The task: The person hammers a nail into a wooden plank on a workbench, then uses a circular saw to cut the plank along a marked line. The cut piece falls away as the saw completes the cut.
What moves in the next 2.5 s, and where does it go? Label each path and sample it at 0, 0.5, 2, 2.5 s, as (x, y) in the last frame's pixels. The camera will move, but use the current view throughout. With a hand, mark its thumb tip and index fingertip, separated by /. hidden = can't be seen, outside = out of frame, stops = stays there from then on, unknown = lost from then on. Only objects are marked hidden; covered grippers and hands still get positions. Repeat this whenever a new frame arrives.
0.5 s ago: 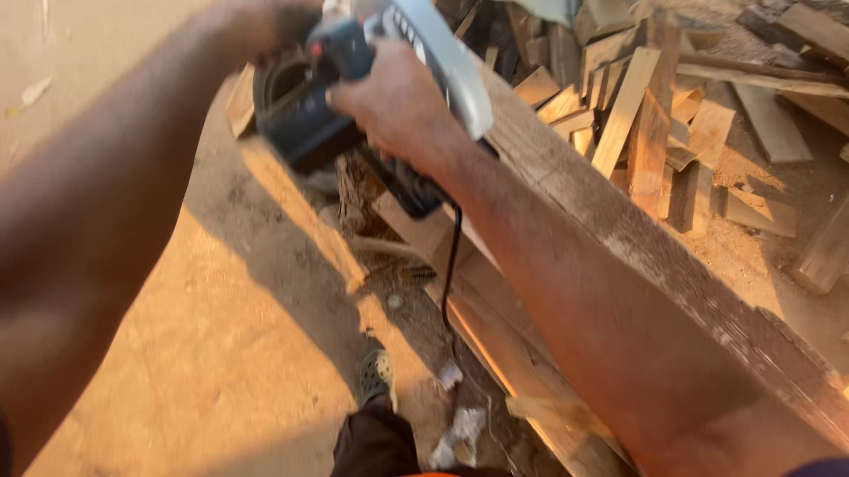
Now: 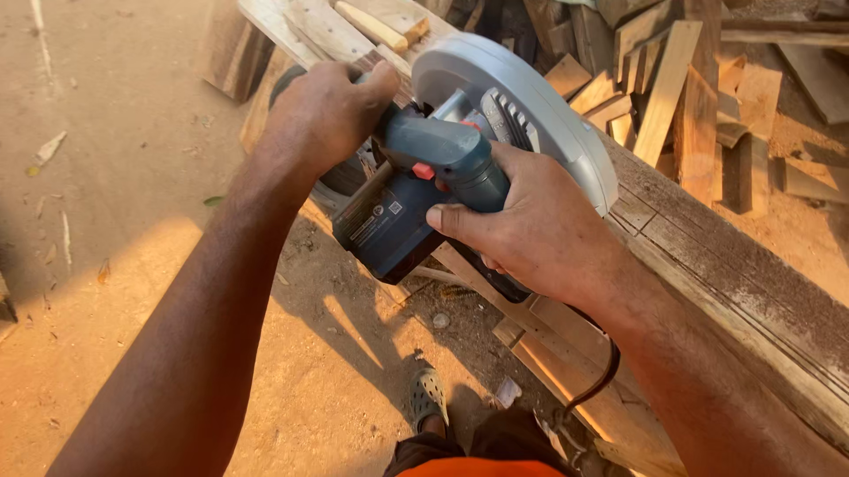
blue and silver circular saw: (471, 156) (466, 153) (454, 183) (491, 175)
left hand: (378, 95)/(373, 102) (381, 72)/(371, 115) (355, 96)/(343, 128) (368, 139)/(365, 106)
right hand: (430, 218)/(452, 187) (425, 229)/(443, 171) (436, 242)/(449, 210) (435, 249)/(441, 211)

